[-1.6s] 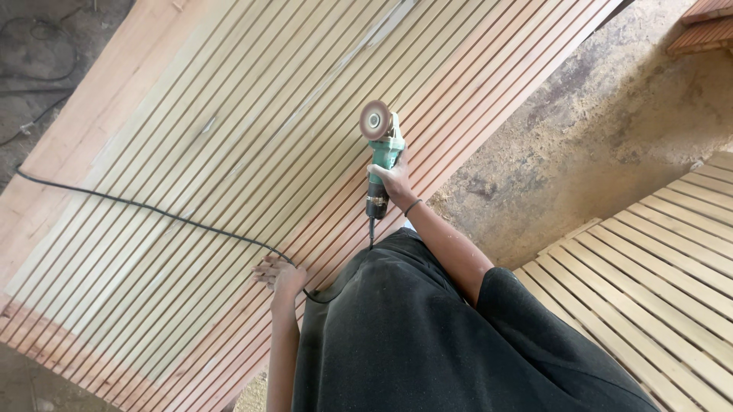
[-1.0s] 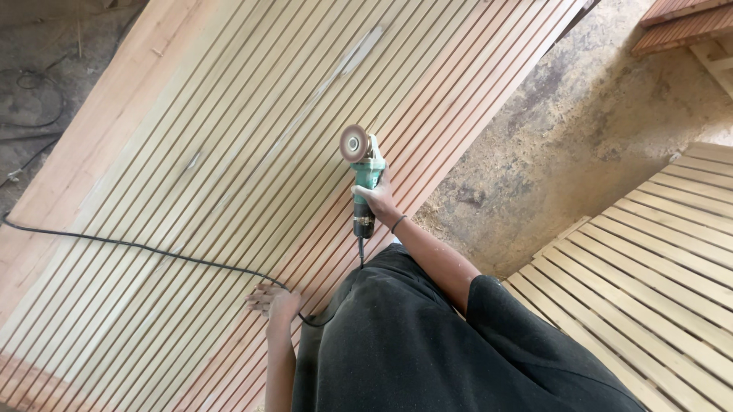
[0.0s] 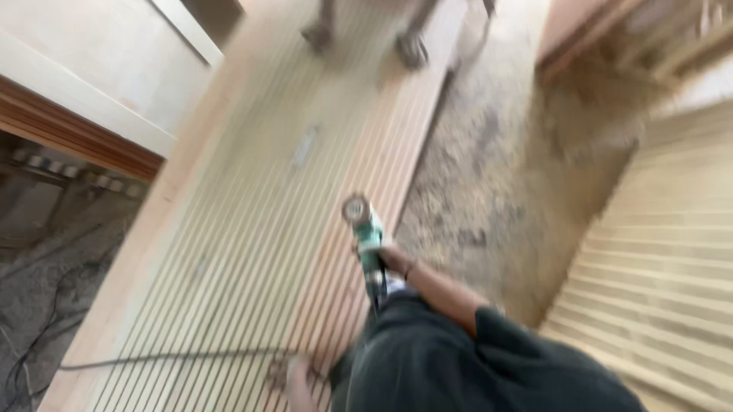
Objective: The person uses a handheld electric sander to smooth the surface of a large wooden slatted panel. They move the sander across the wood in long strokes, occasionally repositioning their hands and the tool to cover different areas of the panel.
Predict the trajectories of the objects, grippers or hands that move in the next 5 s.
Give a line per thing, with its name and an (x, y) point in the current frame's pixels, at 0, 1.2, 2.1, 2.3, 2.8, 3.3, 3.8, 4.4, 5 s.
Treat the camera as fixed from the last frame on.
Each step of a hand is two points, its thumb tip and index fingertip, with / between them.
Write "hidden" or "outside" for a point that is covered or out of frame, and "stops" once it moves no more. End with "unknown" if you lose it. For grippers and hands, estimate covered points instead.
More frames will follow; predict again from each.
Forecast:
green handheld electric sander: (369, 245) (429, 125) (414, 104) (438, 79) (453, 63) (451, 63) (449, 61) (440, 90) (424, 141)
left hand: (315, 336)/(275, 340) (347, 231)/(321, 239) (347, 221)/(329, 229) (346, 193)/(332, 197) (381, 162)/(372, 153) (379, 162)/(372, 154) (376, 168)/(371, 159) (362, 179)/(355, 168) (339, 222)/(332, 214)
right hand: (356, 247)/(352, 241) (420, 121)/(423, 118) (408, 103)/(417, 94) (430, 78)/(442, 72) (445, 63)/(460, 55) (443, 59)/(458, 54) (440, 56)/(459, 51) (430, 86)/(447, 84) (416, 136)/(441, 129)

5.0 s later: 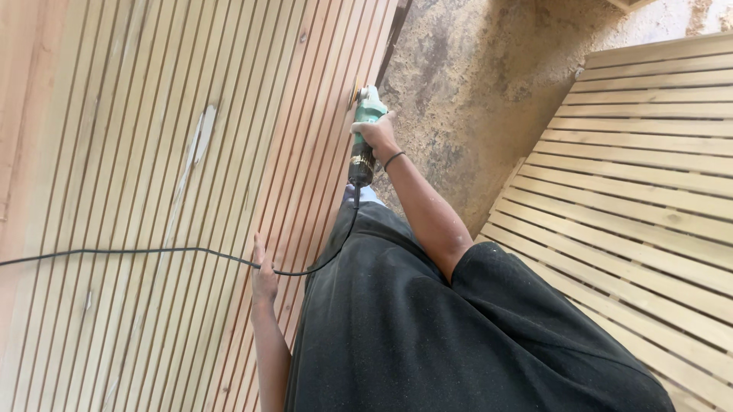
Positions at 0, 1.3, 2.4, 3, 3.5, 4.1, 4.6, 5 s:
green handheld electric sander: (365, 130) (314, 100) (229, 108) (212, 124) (208, 120) stops
left hand: (266, 251)/(255, 233) (266, 236)/(243, 232) (209, 201)/(185, 211) (187, 180)/(155, 190) stops
right hand: (355, 128)/(386, 112) (306, 108)/(304, 95) (228, 118)/(220, 87) (212, 136)/(201, 102) (207, 132)/(195, 99) stops

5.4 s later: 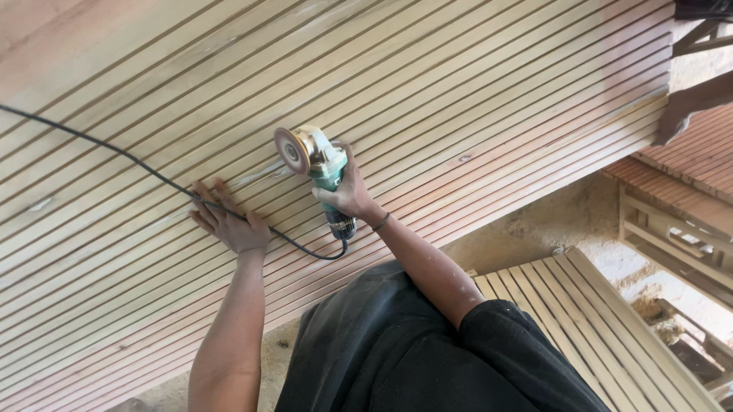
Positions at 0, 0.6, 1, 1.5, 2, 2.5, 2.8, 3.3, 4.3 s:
green handheld electric sander: (325, 177) (322, 181) (325, 177) (337, 180) (448, 237) (546, 225) (591, 210) (623, 112) (461, 82)
left hand: (251, 204)/(215, 179) (242, 207)/(208, 182) (246, 206)/(215, 176) (255, 208)/(216, 183) (286, 223)/(263, 194) (410, 227)/(389, 217) (472, 222)/(448, 212) (470, 196)/(439, 198) (458, 212)/(427, 235)
right hand: (315, 192)/(329, 146) (311, 192)/(322, 148) (313, 188)/(325, 147) (324, 192)/(340, 150) (438, 240)/(446, 222) (527, 245)/(532, 224) (579, 222)/(577, 198) (607, 129)/(593, 101) (472, 98)/(449, 59)

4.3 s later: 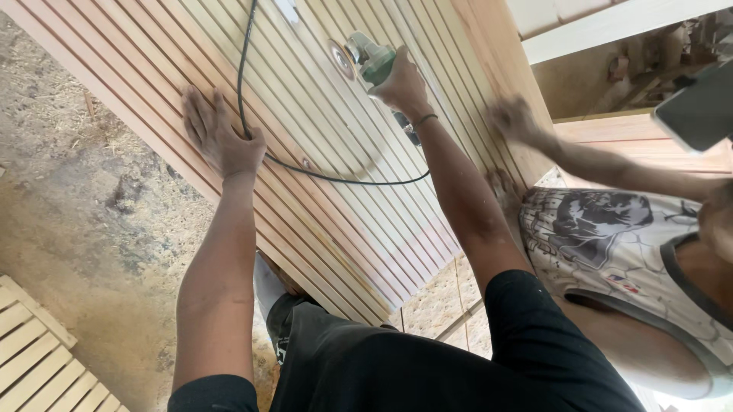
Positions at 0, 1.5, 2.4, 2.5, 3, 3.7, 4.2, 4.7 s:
green handheld electric sander: (381, 76) (409, 119) (451, 180) (458, 189) (480, 227) (506, 303) (517, 339) (515, 187)
left hand: (253, 127)/(215, 89) (261, 138)/(234, 98) (345, 194)/(347, 164) (356, 205)/(361, 175) (411, 247)/(421, 230) (473, 305)/(480, 291) (397, 289)/(381, 262) (449, 253)/(443, 242)
right hand: (371, 92)/(396, 55) (399, 139)/(425, 98) (449, 202)/(469, 164) (455, 208)/(472, 172) (481, 249)/(498, 212) (492, 306)/(495, 284) (502, 337)/(510, 317) (501, 200)/(504, 171)

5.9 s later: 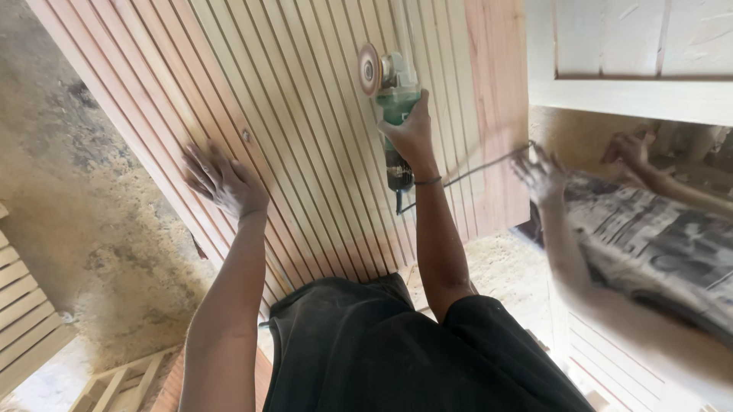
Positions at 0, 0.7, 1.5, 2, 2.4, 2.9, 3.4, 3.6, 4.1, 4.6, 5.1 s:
green handheld electric sander: (394, 112) (367, 6) (369, 0) (386, 72) (406, 145) (422, 223) (435, 275) (439, 299) (447, 282) (446, 240) (437, 146)
left hand: (232, 163)/(208, 139) (234, 163)/(209, 140) (232, 163)/(209, 138) (233, 166)/(208, 140) (231, 163)/(206, 137) (248, 198)/(228, 172) (282, 262)/(267, 246) (282, 267)/(268, 249) (284, 269)/(269, 249) (285, 266)/(270, 245) (248, 217)/(216, 210)
right hand: (383, 122)/(408, 96) (350, 9)/outside (353, 6)/outside (373, 84)/(404, 38) (391, 150)/(415, 112) (408, 227)/(434, 199) (424, 284)/(446, 258) (429, 309)/(448, 281) (432, 290)/(456, 267) (432, 250)/(456, 221) (424, 155)/(450, 121)

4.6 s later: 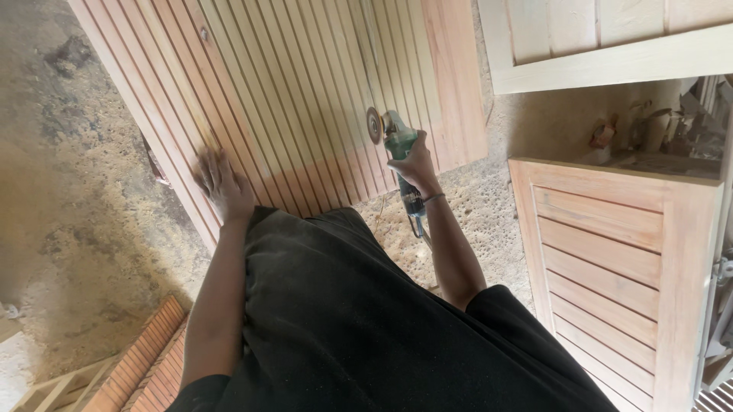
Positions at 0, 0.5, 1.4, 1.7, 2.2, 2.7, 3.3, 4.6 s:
green handheld electric sander: (402, 153) (384, 41) outside outside outside (374, 51) (406, 166) (504, 90)
left hand: (237, 173)/(221, 148) (199, 116)/(165, 104) (177, 79)/(142, 85) (179, 84)/(141, 86) (183, 87)/(145, 89) (181, 89)/(142, 90) (185, 119)/(155, 99) (173, 189)/(148, 190)
right hand: (388, 163)/(411, 135) (372, 50)/(394, 14) outside outside outside (364, 61)/(383, 23) (396, 175)/(413, 140) (495, 100)/(517, 56)

